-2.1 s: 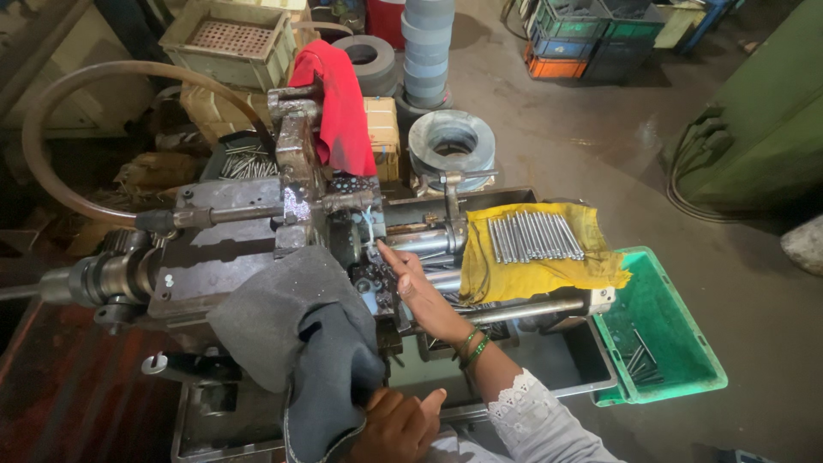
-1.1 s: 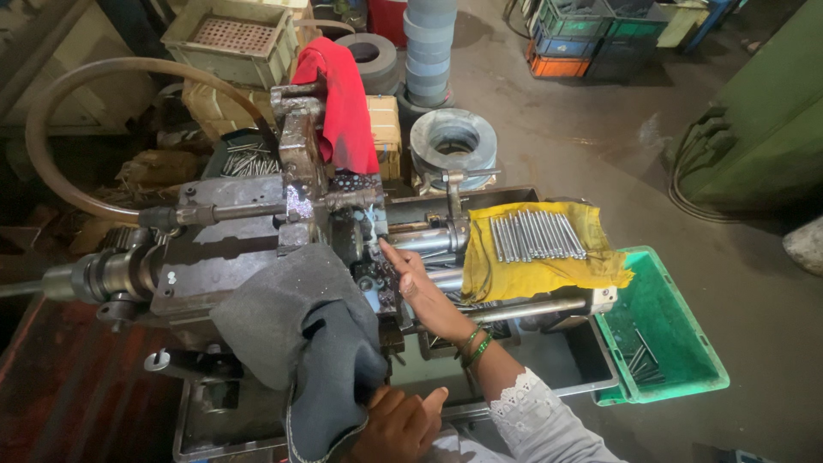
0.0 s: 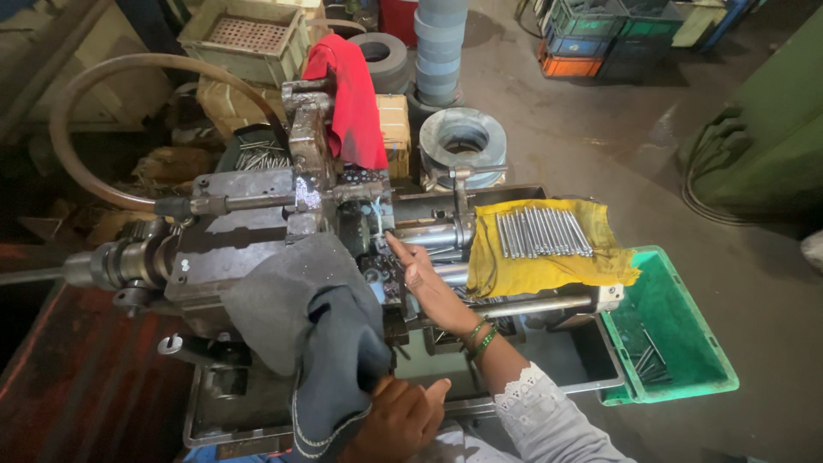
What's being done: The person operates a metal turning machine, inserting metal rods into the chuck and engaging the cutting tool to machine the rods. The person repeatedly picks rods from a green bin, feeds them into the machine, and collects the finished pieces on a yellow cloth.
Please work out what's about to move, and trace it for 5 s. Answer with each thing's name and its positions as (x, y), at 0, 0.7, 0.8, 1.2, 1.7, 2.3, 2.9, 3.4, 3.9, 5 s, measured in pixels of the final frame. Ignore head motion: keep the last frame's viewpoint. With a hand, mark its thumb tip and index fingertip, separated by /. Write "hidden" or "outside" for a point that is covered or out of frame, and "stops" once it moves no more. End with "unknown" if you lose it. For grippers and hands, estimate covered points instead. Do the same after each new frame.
thin steel rod: (500, 235) (500, 235) (500, 235) (500, 235) (500, 235) (504, 230) (495, 221) (490, 221) (487, 220) (466, 230)
left hand: (440, 396)/(435, 391) (442, 395)/(437, 389) (440, 398)/(441, 385) (439, 401)/(445, 381) (440, 402)/(444, 380) (435, 394)/(443, 376) (438, 403)/(444, 379) (439, 397)/(444, 378) (438, 402)/(442, 381) (439, 403)/(442, 386)
right hand: (411, 268)/(389, 236) (430, 260)/(419, 234) (461, 239)/(459, 224) (527, 218)/(535, 205) (528, 217)/(538, 206) (508, 215)/(509, 203) (491, 224)/(487, 216) (487, 225)/(484, 217) (486, 225)/(483, 217) (463, 235)/(467, 231)

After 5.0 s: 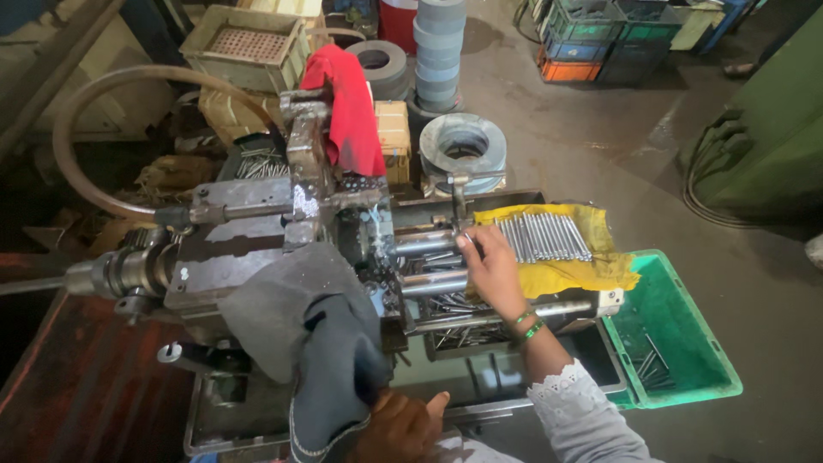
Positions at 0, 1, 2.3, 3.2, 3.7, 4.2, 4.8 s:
thin steel rod: (463, 235) (390, 226) (408, 234) hidden hidden hidden hidden
right hand: (460, 240)/(464, 236) (381, 237)/(395, 247) (435, 226)/(427, 221) (409, 249)/(386, 235) (409, 270)/(387, 241) stops

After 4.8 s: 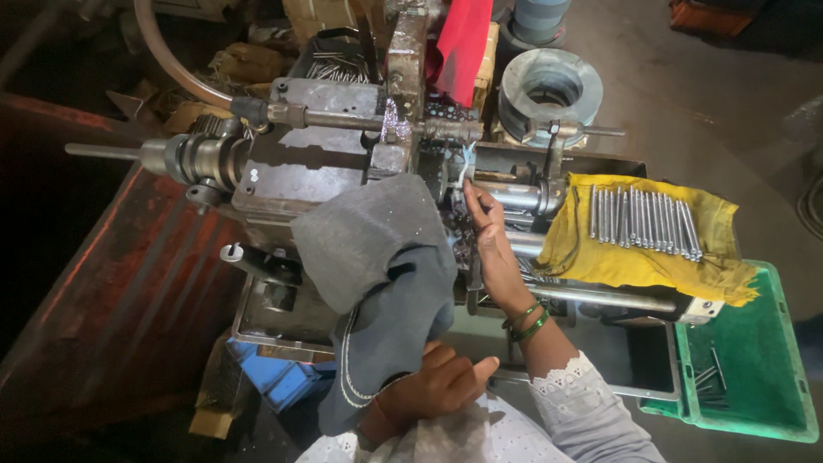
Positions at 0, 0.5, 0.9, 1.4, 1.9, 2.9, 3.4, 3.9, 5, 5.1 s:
right hand: (492, 226)/(465, 185) (490, 226)/(466, 185) (491, 226)/(466, 185) (491, 225)/(466, 185) (492, 225)/(465, 185) (492, 225)/(467, 184) (493, 225)/(466, 185) (493, 224)/(466, 185) (648, 200)/(665, 196) (643, 202)/(662, 196)

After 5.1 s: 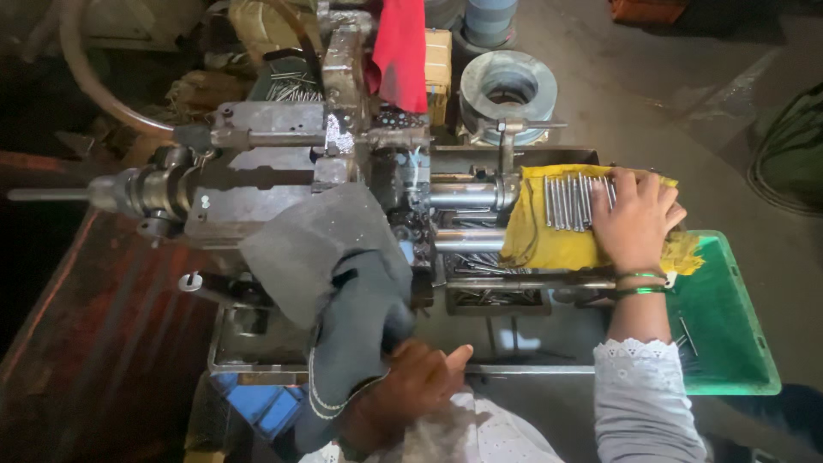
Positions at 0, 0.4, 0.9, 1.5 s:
right hand: (597, 187)/(614, 179) (594, 183)/(618, 178) (626, 178)/(627, 173) (566, 184)/(587, 174)

